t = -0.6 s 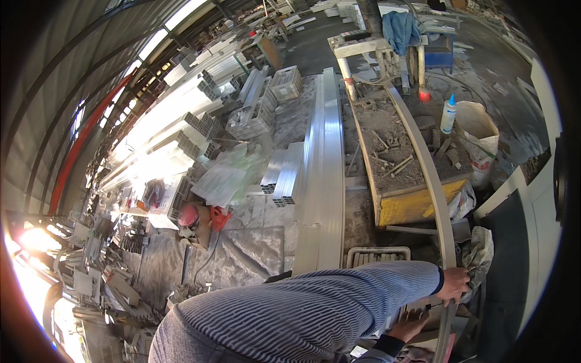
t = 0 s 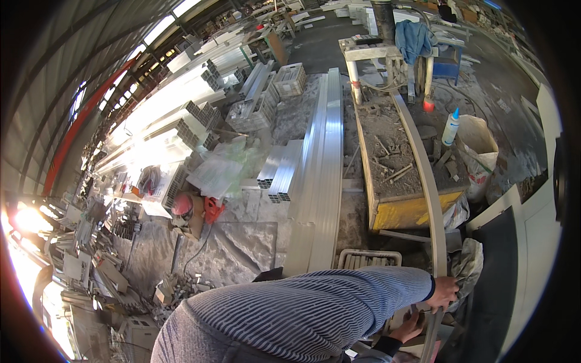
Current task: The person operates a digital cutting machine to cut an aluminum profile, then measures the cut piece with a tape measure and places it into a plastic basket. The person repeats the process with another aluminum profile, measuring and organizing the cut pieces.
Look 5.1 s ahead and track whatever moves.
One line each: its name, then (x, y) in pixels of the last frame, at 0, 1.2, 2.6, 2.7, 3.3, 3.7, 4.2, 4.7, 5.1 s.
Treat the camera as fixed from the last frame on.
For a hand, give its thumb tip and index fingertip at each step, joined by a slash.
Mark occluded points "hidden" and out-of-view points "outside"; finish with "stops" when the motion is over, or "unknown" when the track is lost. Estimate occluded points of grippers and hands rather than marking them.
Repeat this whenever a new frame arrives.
long aluminum profile: (427, 177) (426, 174) (429, 197) (428, 201) (427, 203) (428, 202) (432, 200) (442, 186) (442, 186)
small dark marker pen: hidden hidden hidden hidden hidden hidden hidden (255, 271) (228, 278)
left hand: (433, 314)/(441, 311) (432, 316)/(442, 312) (430, 311)/(439, 310) (430, 311)/(439, 309) (432, 306)/(442, 305) (431, 305)/(441, 305) (434, 307)/(446, 304) (257, 271)/(254, 269) (230, 274)/(228, 282)
right hand: (420, 310)/(419, 308) (408, 317)/(414, 307) (412, 300)/(410, 309) (412, 300)/(410, 310) (410, 299)/(410, 304) (410, 296)/(410, 302) (414, 297)/(415, 304) (419, 297)/(420, 302) (413, 320)/(435, 322)

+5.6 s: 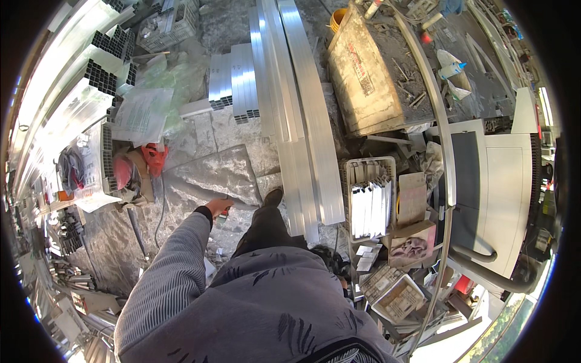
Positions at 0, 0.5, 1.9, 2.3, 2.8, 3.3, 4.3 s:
small dark marker pen: (228, 206) (241, 194) (160, 222) (164, 166) (142, 178) (142, 151) (140, 70)
left hand: (233, 202)/(230, 209) (248, 203)/(239, 206) (163, 217)/(158, 218) (168, 171)/(166, 172) (142, 172)/(142, 175) (146, 151)/(147, 156) (143, 69)/(143, 72)
right hand: (331, 280)/(334, 275) (329, 266)/(332, 262) (292, 245)/(290, 241) (266, 254)/(266, 252) (250, 247)/(247, 249) (239, 217)/(240, 215) (250, 162)/(251, 160)

